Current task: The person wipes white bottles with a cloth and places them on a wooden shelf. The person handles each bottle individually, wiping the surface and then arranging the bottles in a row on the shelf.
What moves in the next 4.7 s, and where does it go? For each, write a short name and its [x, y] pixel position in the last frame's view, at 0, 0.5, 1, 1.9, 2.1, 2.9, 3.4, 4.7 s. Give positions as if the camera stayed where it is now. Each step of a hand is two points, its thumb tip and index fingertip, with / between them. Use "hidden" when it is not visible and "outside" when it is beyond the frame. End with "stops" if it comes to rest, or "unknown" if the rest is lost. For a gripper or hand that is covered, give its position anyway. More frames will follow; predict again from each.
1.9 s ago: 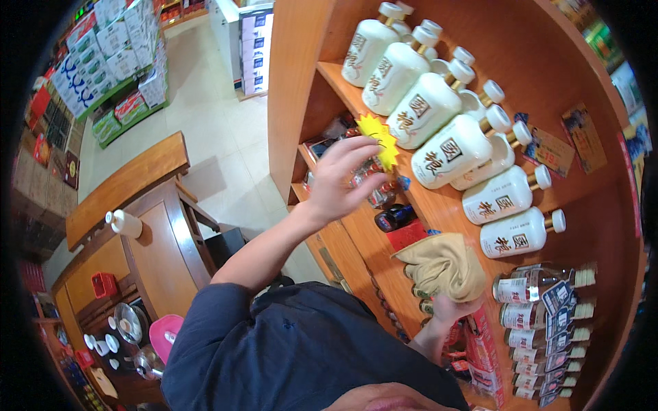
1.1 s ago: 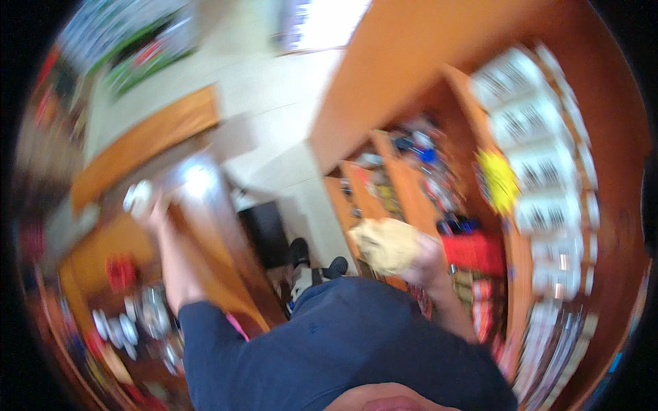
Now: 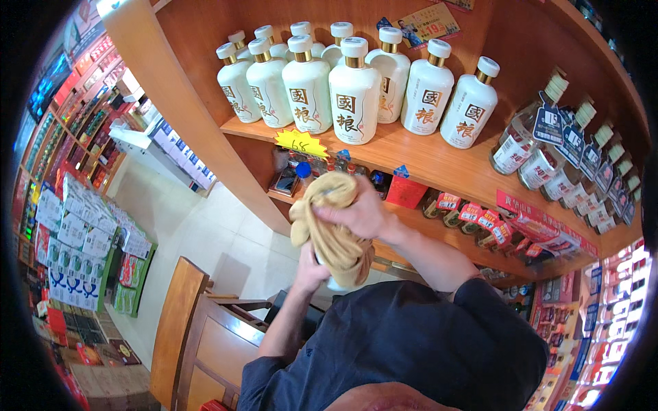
yellow cloth: [331, 228] [366, 214] [402, 238] [404, 188] [402, 189] [376, 236] [371, 208] [469, 132]
white bottle with gold neck: [335, 252] [386, 255] [389, 229] [401, 239] [387, 222] [353, 195] [360, 190] [444, 148]
left hand: [351, 270]/[331, 224] [388, 284]/[377, 243] [385, 265]/[372, 229] [362, 263]/[401, 219] [377, 238]/[365, 206] [328, 210]/[312, 185] [343, 216]/[322, 187] [450, 187]/[405, 133]
right hand: [311, 216]/[312, 204] [356, 175]/[343, 176] [390, 231]/[376, 217] [398, 178]/[380, 152] [391, 173]/[374, 149] [364, 235]/[358, 217] [355, 214]/[356, 187] [478, 137]/[483, 111]

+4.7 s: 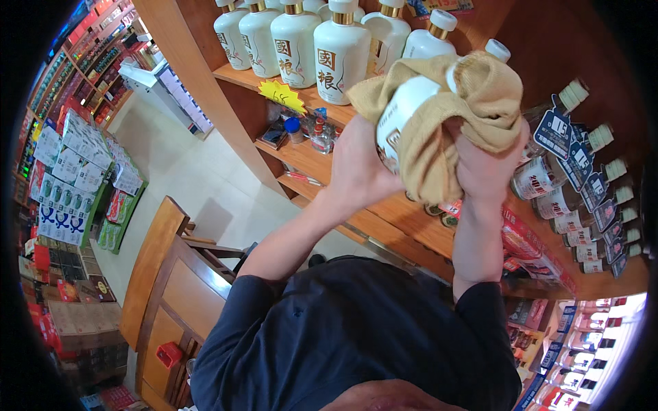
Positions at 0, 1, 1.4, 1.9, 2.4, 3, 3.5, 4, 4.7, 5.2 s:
yellow cloth: [458, 113] [457, 169] [438, 157] [397, 148] [393, 147] [386, 144] [435, 154] [437, 156] [402, 139] [423, 200]
white bottle with gold neck: [413, 118] [396, 80] [393, 79] [388, 76] stops
left hand: [424, 169]/[386, 99] [411, 124]/[366, 77] [396, 121]/[358, 84] [358, 95]/[326, 66] [356, 97]/[324, 64] [359, 90]/[325, 51] [380, 128]/[373, 97] [379, 124]/[379, 99] [377, 130]/[373, 109] [398, 121]/[360, 75]
right hand: [467, 120]/[479, 94] [455, 165]/[474, 146] [426, 149]/[441, 131] [391, 128]/[418, 113] [384, 128]/[417, 107] [379, 123]/[417, 101] [448, 129]/[479, 118] [453, 126]/[474, 120] [402, 154]/[425, 131] [442, 179]/[452, 157]

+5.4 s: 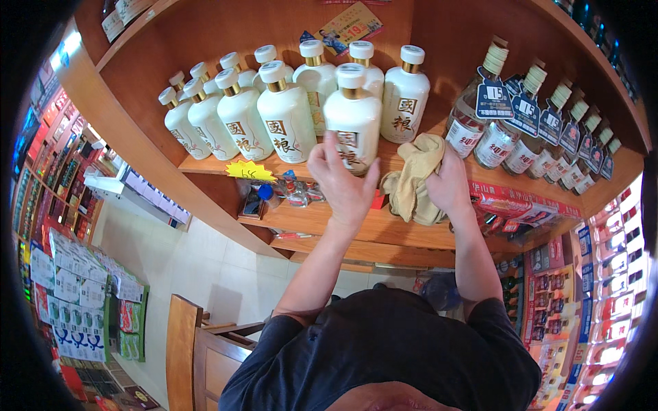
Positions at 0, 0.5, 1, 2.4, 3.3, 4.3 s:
yellow cloth: [415, 179] [414, 180] [394, 187] [397, 188] [396, 188] [405, 187]
white bottle with gold neck: [353, 127] [383, 125] stops
white bottle with gold neck: [287, 121] [287, 121] [286, 116] [323, 124] stops
white bottle with gold neck: [246, 123] [246, 123] [246, 123] [250, 115] [269, 116] [279, 120]
white bottle with gold neck: [214, 126] [214, 126] [214, 126] [214, 126] [214, 126] [231, 118]
left hand: [373, 162]/[327, 132] [394, 168]/[356, 126] [311, 134]/[261, 109] [269, 129]/[221, 117] [290, 133]/[239, 116] [248, 136]/[218, 134]
right hand: [421, 160]/[422, 142] [415, 164]/[418, 144] [383, 166]/[414, 141] [393, 167]/[407, 141] [392, 166]/[406, 143] [407, 168]/[416, 139]

